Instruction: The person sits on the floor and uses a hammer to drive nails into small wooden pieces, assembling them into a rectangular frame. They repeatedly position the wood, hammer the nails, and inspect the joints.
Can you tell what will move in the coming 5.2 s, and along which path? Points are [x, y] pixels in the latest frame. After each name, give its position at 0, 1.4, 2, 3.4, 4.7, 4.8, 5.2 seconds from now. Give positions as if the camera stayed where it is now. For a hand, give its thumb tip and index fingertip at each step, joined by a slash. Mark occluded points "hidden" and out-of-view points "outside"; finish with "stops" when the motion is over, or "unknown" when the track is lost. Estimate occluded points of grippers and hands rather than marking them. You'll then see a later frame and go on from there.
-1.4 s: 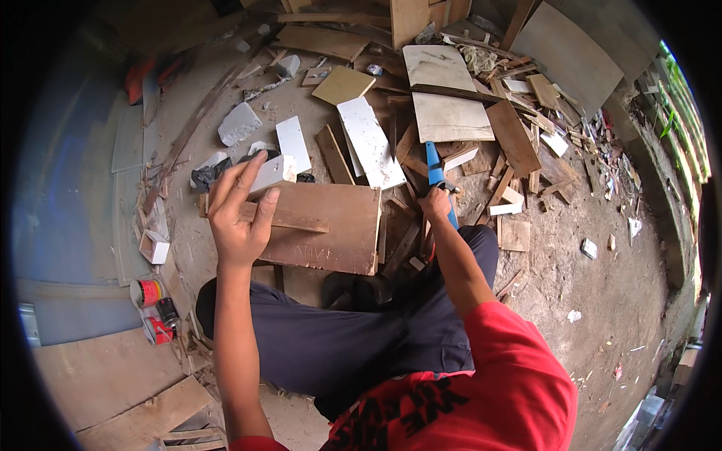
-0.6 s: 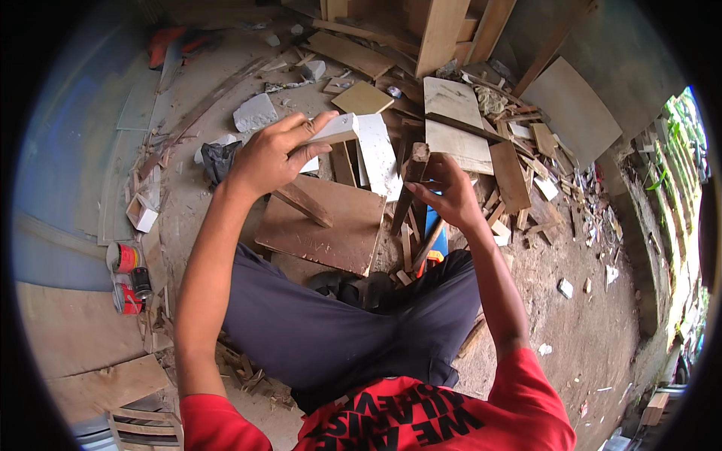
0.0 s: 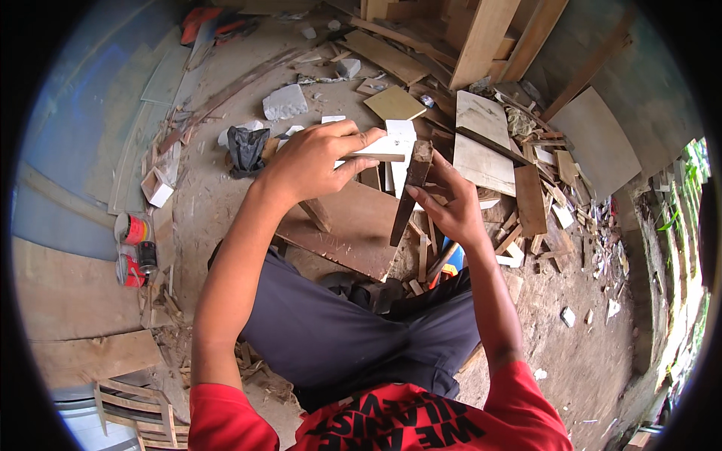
L-shaped wooden assembly with white block: [367, 149] [316, 147] [311, 152] [312, 147] [308, 151] [301, 150] [362, 197]
dark wooden slat: [412, 189] [417, 195] [419, 195] [416, 200] [417, 195] [417, 190] [433, 154]
left hand: [366, 162]/[385, 131] [425, 175]/[421, 148] [416, 181]/[419, 151] [430, 181]/[429, 147] [423, 187]/[416, 149] [415, 178]/[417, 140] [391, 149]/[388, 114]
right hand: [413, 190]/[426, 151] [419, 191]/[433, 153] [417, 197]/[430, 156] [416, 196]/[432, 155] [406, 207]/[424, 160] [405, 205]/[424, 156] [427, 177]/[420, 118]

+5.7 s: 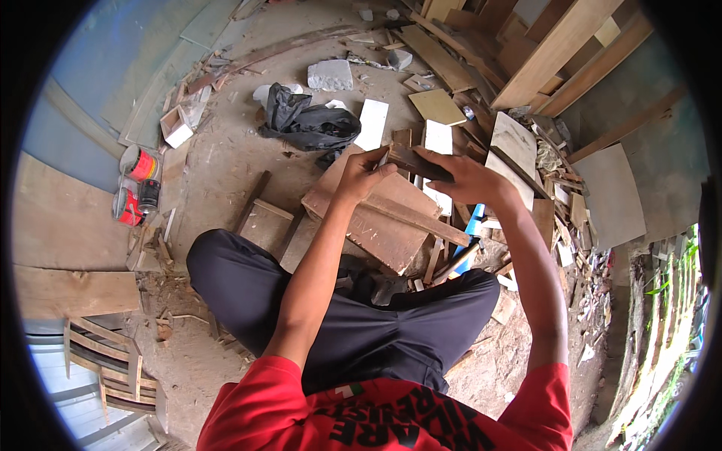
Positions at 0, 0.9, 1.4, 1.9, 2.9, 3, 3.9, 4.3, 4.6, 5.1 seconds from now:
L-shaped wooden assembly with white block: [400, 212] [391, 212] [401, 215] [410, 212] [397, 213] [390, 212] [376, 193] [371, 185] stops
dark wooden slat: [431, 170] [423, 175] [424, 178] [447, 178] [424, 186] [420, 186] [406, 201] [396, 179] stops
low wooden stool with brown top: [375, 216] [375, 216] [375, 216] [375, 216] [375, 216] [375, 216] [375, 216] [374, 205] [373, 194] [366, 193]
left hand: [396, 167]/[395, 148] [379, 183]/[379, 168] [385, 183]/[384, 160] [367, 181]/[367, 158] [370, 139]/[365, 137] [371, 143]/[368, 142] [369, 221]/[347, 191] [364, 211]/[333, 173] [357, 215]/[331, 178] [336, 199]/[323, 181]
right hand: [435, 186]/[418, 148] [420, 189]/[398, 156] [421, 189]/[397, 160] [498, 234]/[488, 239] [475, 232]/[491, 234] [446, 213]/[474, 199] [418, 208]/[426, 190] [403, 228]/[409, 227] [407, 220]/[409, 218] [423, 196]/[428, 201]

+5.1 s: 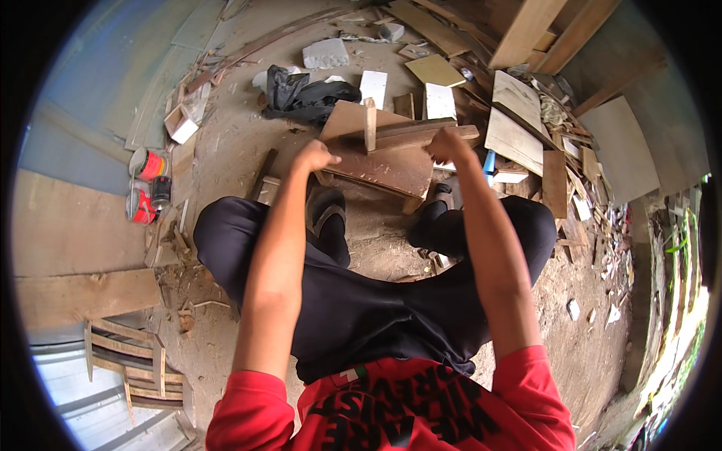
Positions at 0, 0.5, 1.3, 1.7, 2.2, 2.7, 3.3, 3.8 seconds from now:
dark wooden slat: [400, 129] [400, 129] [400, 129] [400, 129] [378, 141] [386, 133] stops
small metal nail: hidden hidden hidden hidden [310, 112] [323, 119] [299, 105] [430, 153]
left hand: [339, 163]/[325, 149] [296, 107]/[293, 99] [329, 110]/[328, 108] [326, 111]/[325, 105] [312, 118]/[313, 116] [327, 123]/[326, 120] [287, 95]/[295, 99] [431, 158]/[431, 149]
right hand: [426, 150]/[431, 154] [402, 96]/[411, 90] [359, 104]/[355, 100] [369, 94]/[367, 91] [377, 142]/[371, 132] [376, 135]/[369, 121] [486, 139]/[478, 148] [464, 219]/[477, 227]

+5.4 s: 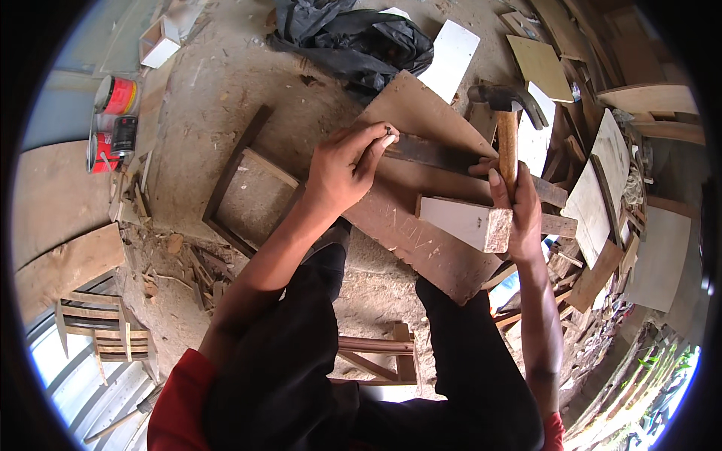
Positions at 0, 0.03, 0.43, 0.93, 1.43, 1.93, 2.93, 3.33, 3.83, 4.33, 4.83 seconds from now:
claw hammer with wooden handle: [508, 152] [507, 152] [507, 147] [505, 146] [473, 157] [476, 152] [472, 147] [471, 148] [461, 152] [460, 152] [479, 147]
right hand: [496, 173]/[494, 163] [496, 173]/[494, 163] [496, 167]/[495, 157] [495, 167]/[492, 158] [486, 196]/[493, 168] [483, 196]/[493, 164] [492, 191]/[491, 161] [497, 195]/[500, 167] [495, 195]/[497, 177] [496, 194]/[500, 176] [497, 196]/[500, 182]

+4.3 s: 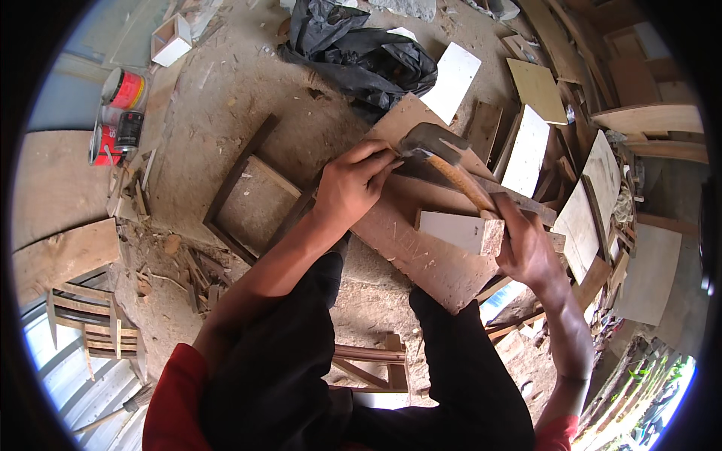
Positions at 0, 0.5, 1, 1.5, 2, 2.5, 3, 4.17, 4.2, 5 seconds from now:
L-shaped wooden assembly with white block: [459, 230] [459, 230] [459, 230] [459, 230] [459, 230] [459, 230] [459, 230] [467, 277] [461, 274] [466, 284]
dark wooden slat: [489, 189] [489, 189] [489, 189] [489, 189] [489, 189] [489, 189] [466, 183] [563, 215] [556, 215] [560, 231]
claw hammer with wooden handle: [459, 178] [477, 174] [477, 180] [487, 186] [455, 181] [454, 181] [498, 177] [573, 184] [566, 181] [555, 175]
left hand: [392, 164]/[391, 155] [392, 163]/[393, 155] [392, 164]/[393, 155] [392, 165]/[393, 156] [393, 162]/[393, 153] [393, 161]/[393, 154] [399, 179]/[396, 146] [466, 245]/[464, 164] [464, 246]/[462, 166] [490, 236]/[474, 201]
right hand: [489, 217]/[494, 200] [490, 219]/[494, 205] [486, 226]/[488, 210] [488, 225]/[492, 208] [483, 223]/[488, 205] [479, 229]/[483, 210] [498, 219]/[503, 220] [577, 241]/[600, 189] [572, 242]/[594, 189] [564, 239]/[587, 188]

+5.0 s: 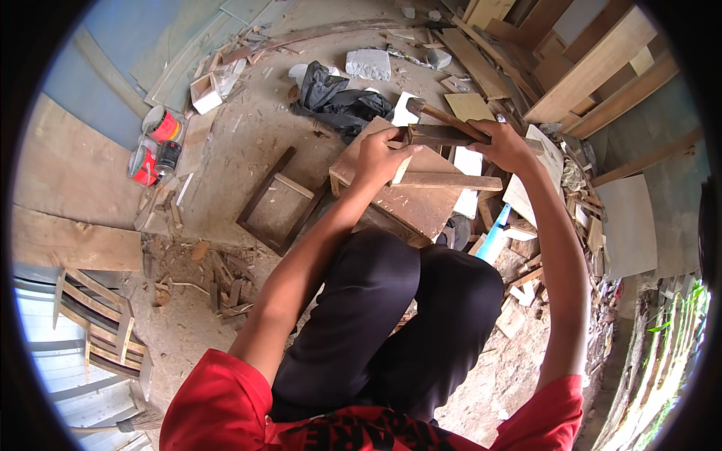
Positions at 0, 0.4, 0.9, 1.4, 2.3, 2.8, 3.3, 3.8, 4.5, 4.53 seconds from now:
dark wooden slat: [457, 136] [456, 135] [456, 136] [457, 136] [469, 139] stops
claw hammer with wooden handle: [449, 120] [450, 120] [450, 120] [450, 121] [471, 120] [501, 84] [470, 136] [473, 120] [463, 130] [477, 122]
left hand: [421, 148]/[410, 139] [422, 150]/[413, 136] [421, 150]/[413, 136] [437, 147]/[422, 129] [434, 150]/[426, 138] stops
right hand: [470, 148]/[473, 121] [471, 149]/[470, 123] [471, 149]/[472, 123] [472, 151]/[470, 124] [487, 155]/[494, 161] [497, 140]/[503, 146] [486, 160]/[495, 163] [488, 162]/[499, 172] stops

